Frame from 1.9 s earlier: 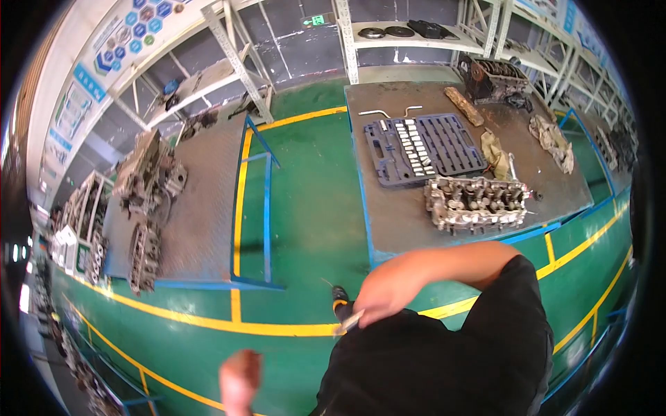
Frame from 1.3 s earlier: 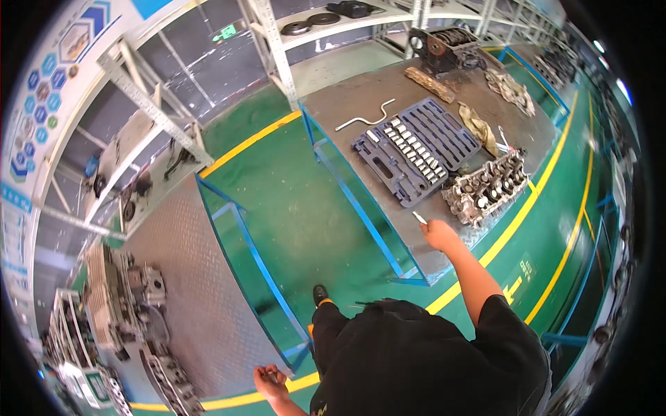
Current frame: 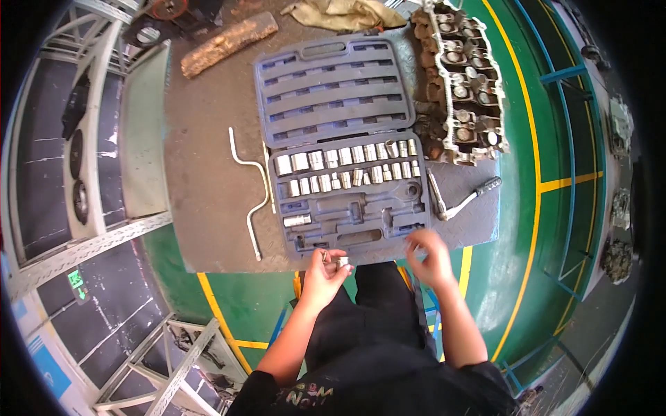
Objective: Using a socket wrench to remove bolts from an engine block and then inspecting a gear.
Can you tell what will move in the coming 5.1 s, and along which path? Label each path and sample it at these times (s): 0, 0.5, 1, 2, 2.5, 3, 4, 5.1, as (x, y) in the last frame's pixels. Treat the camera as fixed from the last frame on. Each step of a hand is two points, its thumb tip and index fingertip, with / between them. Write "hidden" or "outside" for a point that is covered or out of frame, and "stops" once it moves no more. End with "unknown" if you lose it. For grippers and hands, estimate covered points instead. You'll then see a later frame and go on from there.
straight chrome socket: (341, 261) (312, 198) (331, 204) (363, 201) (312, 107) stops
stepped chrome socket: (335, 181) (335, 181) (335, 181) (335, 181) (335, 181) (337, 181) (390, 196) (380, 217)
small steel bolt: hidden hidden hidden hidden hidden hidden (358, 206) (360, 220)
left hand: (345, 268)/(331, 261) (315, 206)/(303, 209) (333, 216)/(332, 210) (360, 216)/(359, 212) (315, 122)/(304, 131) (337, 191)/(330, 193) (357, 211)/(359, 200) (364, 225)/(363, 214)
right hand: (410, 251)/(412, 241) (382, 226)/(383, 221) (383, 227)/(384, 223) (381, 227)/(383, 223) (379, 226)/(380, 222) (379, 229)/(381, 224) (402, 195)/(383, 186) (382, 220)/(376, 213)

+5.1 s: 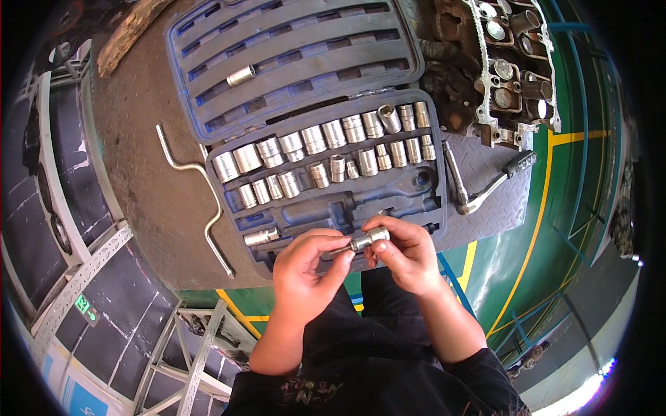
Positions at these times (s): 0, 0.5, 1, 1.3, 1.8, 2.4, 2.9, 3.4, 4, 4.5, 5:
stepped chrome socket: (369, 239) (361, 239) (342, 260) (343, 262) (302, 178) stops
stepped chrome socket: (383, 157) (383, 157) (383, 157) (383, 157) (383, 157) (383, 157) (383, 157) (384, 160) (403, 197) (399, 217) (397, 219)
small steel bolt: (339, 251) (300, 247) hidden hidden hidden hidden hidden hidden hidden hidden hidden
left hand: (347, 256)/(343, 242) (300, 252)/(300, 239) (343, 278)/(348, 265) (332, 275)/(351, 265) (311, 188)/(297, 196) (322, 229)/(311, 245) (342, 208)/(332, 225) (345, 210)/(336, 224) stops
right hand: (373, 247)/(364, 231) (376, 233)/(342, 229) (364, 260)/(330, 242) (358, 259)/(335, 243) (375, 215)/(373, 210) (373, 218)/(371, 213) (404, 177)/(400, 146) (391, 173)/(391, 154) (431, 181)/(409, 146) (443, 189)/(376, 165) (396, 249)/(395, 172)

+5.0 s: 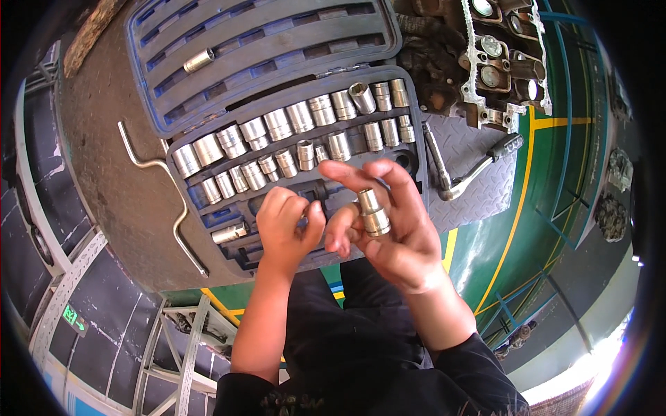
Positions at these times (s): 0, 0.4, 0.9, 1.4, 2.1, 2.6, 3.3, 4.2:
ratchet wrench with extension bar: (475, 171) (475, 171) (475, 171) (475, 171) (486, 171) (511, 265) (540, 383) (631, 228)
stepped chrome socket: (373, 213) (362, 239) (350, 242) (351, 244) (285, 367) outside (515, 365) (625, 214)
small steel bolt: hidden (303, 236) (326, 246) hidden hidden hidden hidden hidden
left hand: (314, 203)/(304, 213) (309, 242)/(308, 229) (327, 254)/(315, 240) (331, 261)/(325, 246) (296, 373)/(297, 361) outside (517, 361)/(508, 368) (613, 214)/(612, 210)
right hand: (373, 247)/(369, 157) (362, 250)/(346, 228) (358, 253)/(352, 223) (353, 254)/(348, 237) (456, 205)/(457, 176) (487, 266)/(504, 243) (534, 398)/(542, 377) (630, 243)/(632, 231)

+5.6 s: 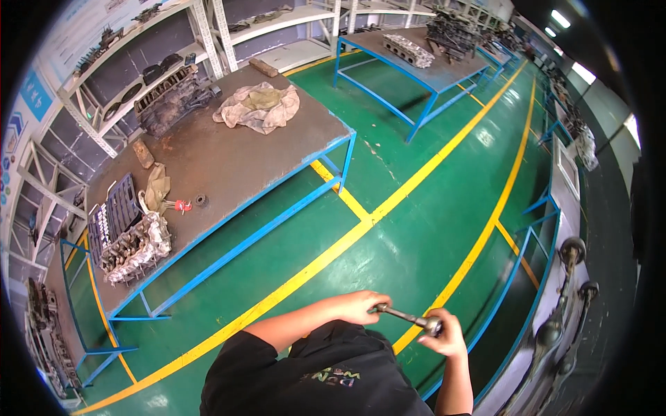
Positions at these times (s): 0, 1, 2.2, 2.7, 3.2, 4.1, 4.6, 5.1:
ratchet wrench with extension bar: (431, 327) (464, 79) (347, 17) (306, 7) (272, 17) (234, 60) (223, 62) (218, 63)
stepped chrome socket: (379, 308) (436, 78) (340, 18) (297, 12) (261, 25) (215, 71) (202, 72) (197, 75)
small steel bolt: hidden (423, 79) (342, 5) (296, 7) (257, 23) (210, 72) (198, 73) (194, 77)
left hand: (377, 316)/(385, 309) (422, 80)/(418, 77) (346, 6)/(341, 3) (300, 7)/(295, 5) (258, 22)/(256, 24) (212, 73)/(212, 71) (200, 74)/(200, 71) (195, 77)/(197, 72)
right hand: (419, 339)/(429, 320) (472, 77)/(462, 78) (347, 13)/(344, 15) (308, 9)/(304, 14) (278, 16)/(271, 24) (241, 61)/(237, 62) (227, 64)/(221, 63) (222, 63)/(214, 64)

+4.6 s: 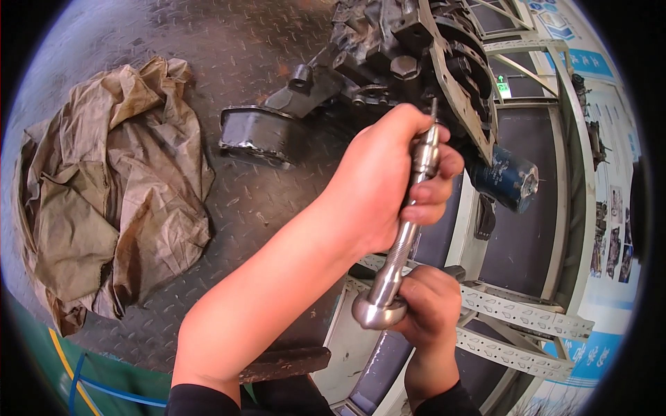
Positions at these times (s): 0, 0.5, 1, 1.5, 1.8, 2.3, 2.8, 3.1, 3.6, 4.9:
ratchet wrench with extension bar: (383, 302) (407, 277) (426, 267) (403, 252) (386, 243) (396, 205) (417, 200) (393, 190) (426, 181) (424, 246)
stepped chrome socket: (427, 152) (430, 121) (434, 112) (401, 120) (392, 118) (430, 121) (416, 116) (398, 109) (395, 115) (407, 120)
small steel bolt: (434, 110) (430, 84) hidden hidden hidden hidden hidden hidden hidden hidden
left hand: (420, 118)/(442, 141) (426, 94)/(446, 114) (417, 143)/(448, 198) (415, 164)/(421, 195) (384, 136)/(393, 177) (383, 134)/(387, 166) (380, 130)/(390, 155) (378, 137)/(373, 160) (388, 146)/(388, 169) (406, 147)/(399, 163)
right hand: (370, 308)/(395, 290) (390, 295)/(420, 261) (412, 285)/(448, 247) (408, 261)/(436, 245) (401, 230)/(389, 227) (448, 231)/(462, 225) (451, 210)/(450, 192) (435, 211)/(431, 220) (415, 186)/(414, 172) (453, 209)/(453, 211)

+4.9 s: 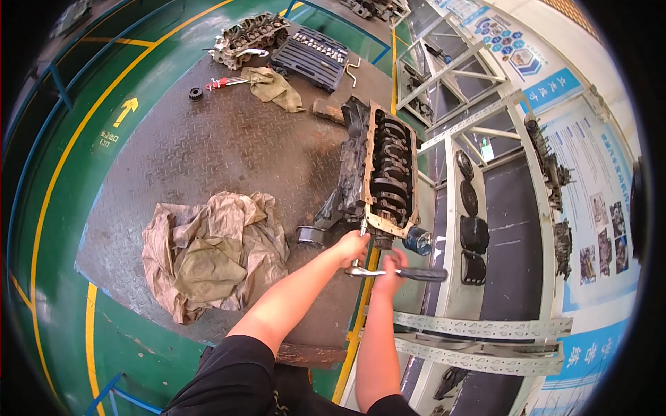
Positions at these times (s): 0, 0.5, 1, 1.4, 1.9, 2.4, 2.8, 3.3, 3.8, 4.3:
ratchet wrench with extension bar: (376, 272) (377, 272) (375, 270) (370, 268) (369, 267) (373, 274) (373, 275) (370, 269) (347, 255) (367, 271)
stepped chrome socket: (364, 226) (367, 224) (364, 225) (357, 222) (362, 224) (364, 226) (364, 228) (360, 224) (353, 217) (357, 222)
left hand: (368, 235)/(367, 242) (371, 233)/(370, 239) (368, 231)/(364, 238) (365, 229)/(363, 239) (365, 229)/(362, 237) (370, 231)/(367, 239) (370, 232)/(367, 242) (357, 221)/(353, 233) (351, 218)/(347, 230) (364, 224)/(361, 237)
right hand: (379, 255)/(380, 256) (388, 255)/(384, 254) (378, 255)/(380, 258) (383, 253)/(380, 255) (371, 259)/(375, 259) (389, 260)/(386, 265) (385, 260)/(382, 258) (373, 252)/(370, 254) (354, 254)/(359, 252) (383, 256)/(386, 257)

